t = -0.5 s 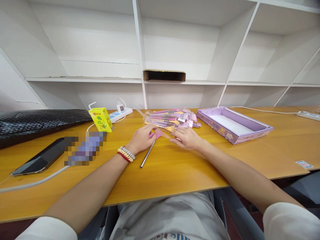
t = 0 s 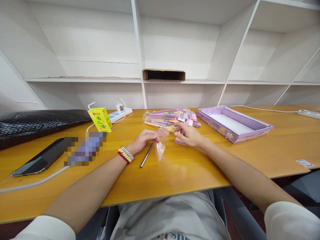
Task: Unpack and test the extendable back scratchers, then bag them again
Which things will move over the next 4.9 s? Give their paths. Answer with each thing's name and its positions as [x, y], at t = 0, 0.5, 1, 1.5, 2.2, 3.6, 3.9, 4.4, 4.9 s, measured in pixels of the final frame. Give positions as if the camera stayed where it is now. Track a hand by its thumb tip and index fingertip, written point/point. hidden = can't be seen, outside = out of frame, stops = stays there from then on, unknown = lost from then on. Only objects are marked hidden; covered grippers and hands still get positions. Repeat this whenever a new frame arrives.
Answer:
clear plastic sleeve bag: [161, 141] [142, 165] [142, 165] [157, 152] [157, 109] [181, 130] [179, 133] [178, 125] [179, 124]
metal back scratcher with pink claw: [150, 149] [150, 149] [150, 149] [150, 149] [150, 149] [150, 149] [149, 150] [151, 147] [154, 142]
left hand: [157, 137]/[160, 142] [162, 146]/[159, 146] [165, 152]/[163, 140] [162, 134]/[157, 122] [166, 137]/[163, 120] [154, 137]/[151, 140] [155, 141]/[150, 144] [156, 139]/[152, 144] [162, 136]/[160, 138]
right hand: [176, 134]/[174, 126] [175, 135]/[173, 121] [173, 147]/[166, 129] [173, 140]/[172, 138] [173, 131]/[172, 133] [182, 125]/[185, 126] [178, 129]/[180, 130] [181, 122]/[183, 124] [184, 121]/[186, 123]

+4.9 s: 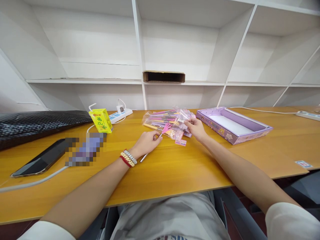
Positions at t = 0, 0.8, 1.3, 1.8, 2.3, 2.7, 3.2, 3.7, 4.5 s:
clear plastic sleeve bag: [179, 125] [182, 123] [178, 123] [175, 125] [176, 125] [181, 121] [182, 118] [183, 118] [185, 117]
metal back scratcher with pink claw: [155, 143] [160, 139] [161, 139] [163, 139] [163, 137] [167, 133] [170, 132] [174, 132] [178, 134]
left hand: [162, 137]/[161, 139] [164, 141]/[162, 140] [164, 141]/[163, 139] [165, 141]/[164, 139] [164, 142]/[163, 137] [159, 141]/[159, 140] [161, 143]/[160, 144] [167, 148]/[165, 148] [169, 155]/[168, 154]
right hand: [184, 122]/[186, 124] [185, 118]/[188, 122] [181, 122]/[183, 125] [177, 130]/[178, 130] [178, 129]/[178, 128] [182, 123]/[184, 122] [184, 121]/[187, 121] [184, 122]/[187, 122] [186, 121]/[185, 119]

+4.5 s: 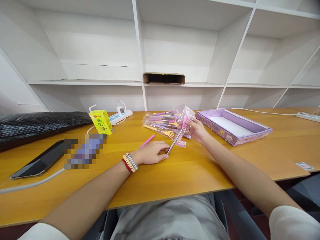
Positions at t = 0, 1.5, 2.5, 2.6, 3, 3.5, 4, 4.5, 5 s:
clear plastic sleeve bag: [186, 119] [182, 118] [169, 105] [166, 105] [154, 113] [160, 119] [158, 121] [154, 128] [156, 132]
metal back scratcher with pink claw: [178, 136] [176, 135] [170, 134] [169, 134] [162, 134] [164, 134] [162, 134] [157, 132] [156, 132]
left hand: [169, 156]/[168, 156] [171, 156]/[166, 153] [168, 151]/[164, 142] [167, 142]/[165, 135] [167, 138]/[167, 139] [169, 146]/[169, 147] [169, 145]/[165, 149] [163, 136]/[160, 141] [162, 135]/[159, 140]
right hand: [186, 122]/[185, 120] [179, 127]/[178, 127] [169, 142]/[168, 139] [168, 144]/[166, 141] [167, 151]/[167, 149] [168, 158]/[171, 153] [168, 160]/[171, 154] [169, 155]/[166, 148] [168, 149]/[167, 132]

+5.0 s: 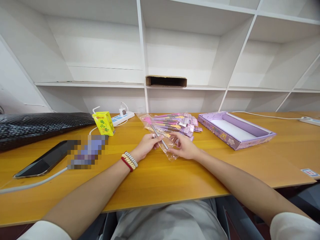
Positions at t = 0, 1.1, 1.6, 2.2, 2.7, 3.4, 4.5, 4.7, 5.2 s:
clear plastic sleeve bag: [158, 135] [159, 136] [158, 126] [188, 106] [192, 106] [202, 114] [194, 122] [194, 123] [202, 129]
metal back scratcher with pink claw: [158, 135] [156, 132] [160, 127] [183, 120] [183, 126] [179, 131] [174, 146] [174, 146] [172, 147]
pink handle grip: [143, 149] [143, 149] [143, 149] [143, 149] [143, 149] [143, 149] [143, 149] [143, 149] [148, 143]
left hand: [164, 137]/[160, 142] [161, 134]/[160, 140] [168, 141]/[166, 143] [169, 147]/[167, 148] [171, 148]/[168, 146] [163, 145]/[161, 146] [164, 152]/[159, 153] [165, 151]/[161, 152] [153, 135]/[152, 138]
right hand: [169, 152]/[169, 134] [174, 162]/[167, 140] [168, 150]/[168, 148] [173, 136]/[173, 136] [172, 138]/[172, 135] [189, 120]/[186, 125] [198, 132]/[200, 126] [195, 136]/[196, 133] [178, 142]/[176, 137]

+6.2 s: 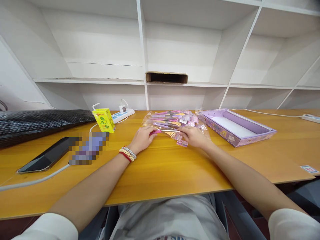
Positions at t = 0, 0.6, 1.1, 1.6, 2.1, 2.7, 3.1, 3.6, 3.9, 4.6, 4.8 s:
left hand: [156, 134]/[159, 131] [156, 131]/[160, 128] [161, 137]/[159, 136] [160, 137]/[160, 138] [160, 135]/[159, 132] [156, 134]/[151, 141] [156, 136]/[154, 138] [158, 137]/[154, 136] [156, 134]/[152, 140] [157, 138]/[156, 137] [157, 138]/[155, 137]

